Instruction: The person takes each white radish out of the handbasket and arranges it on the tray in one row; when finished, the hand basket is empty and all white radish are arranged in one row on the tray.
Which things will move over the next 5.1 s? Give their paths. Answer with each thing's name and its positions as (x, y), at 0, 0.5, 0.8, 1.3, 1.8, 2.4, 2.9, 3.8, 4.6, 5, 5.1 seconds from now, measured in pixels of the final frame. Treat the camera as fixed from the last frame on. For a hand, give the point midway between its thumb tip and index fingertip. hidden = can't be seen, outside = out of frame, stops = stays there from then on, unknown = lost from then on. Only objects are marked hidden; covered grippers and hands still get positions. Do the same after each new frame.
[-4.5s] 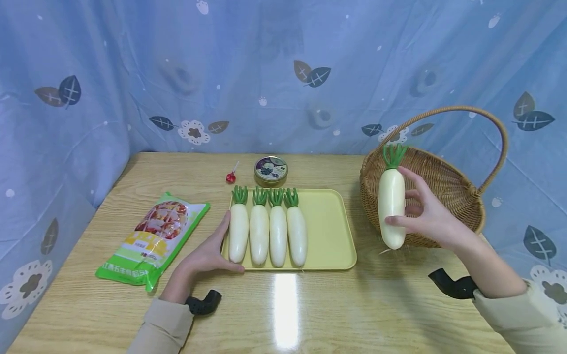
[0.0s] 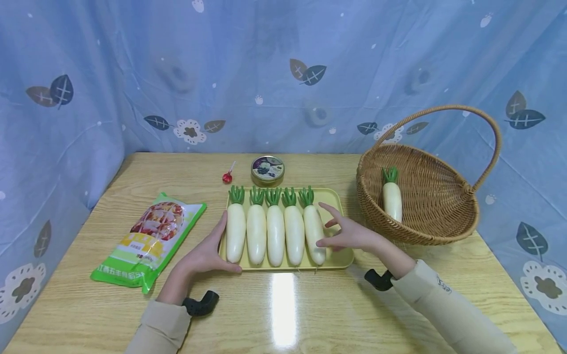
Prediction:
right hand: (320, 223) (330, 217) (338, 212) (351, 199) (374, 186) (400, 168) (396, 166) (388, 183) (387, 194) (390, 186) (392, 183)

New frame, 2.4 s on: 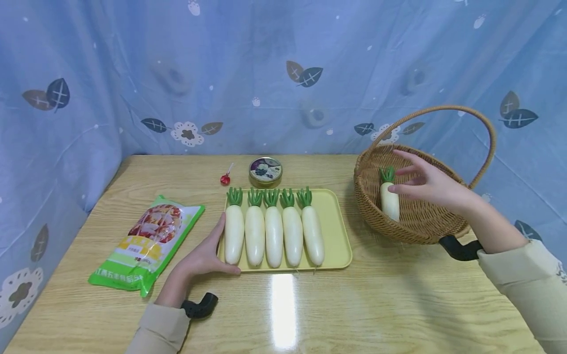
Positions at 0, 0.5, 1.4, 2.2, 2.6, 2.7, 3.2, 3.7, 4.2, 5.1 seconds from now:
white radish with green leaves: (390, 203) (390, 203) (390, 203) (389, 202) (391, 196) (392, 195) (396, 188) (399, 187) (401, 195) (386, 220)
right hand: (397, 168) (393, 166) (385, 183) (384, 194) (387, 186) (389, 183) (393, 173) (396, 170) (399, 177) (385, 202)

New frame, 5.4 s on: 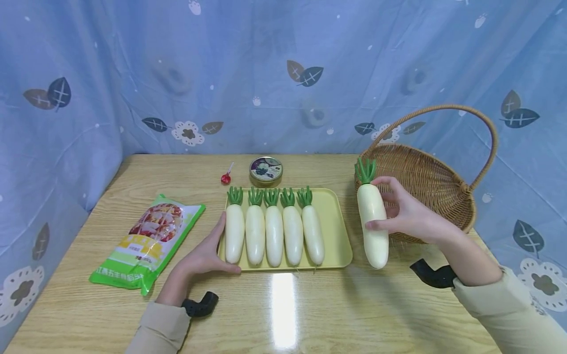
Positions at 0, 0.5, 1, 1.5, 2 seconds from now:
white radish with green leaves: (373, 223) (353, 228) (337, 231) (333, 231) hidden
right hand: (372, 204) (351, 211) (336, 215) (331, 216) unknown

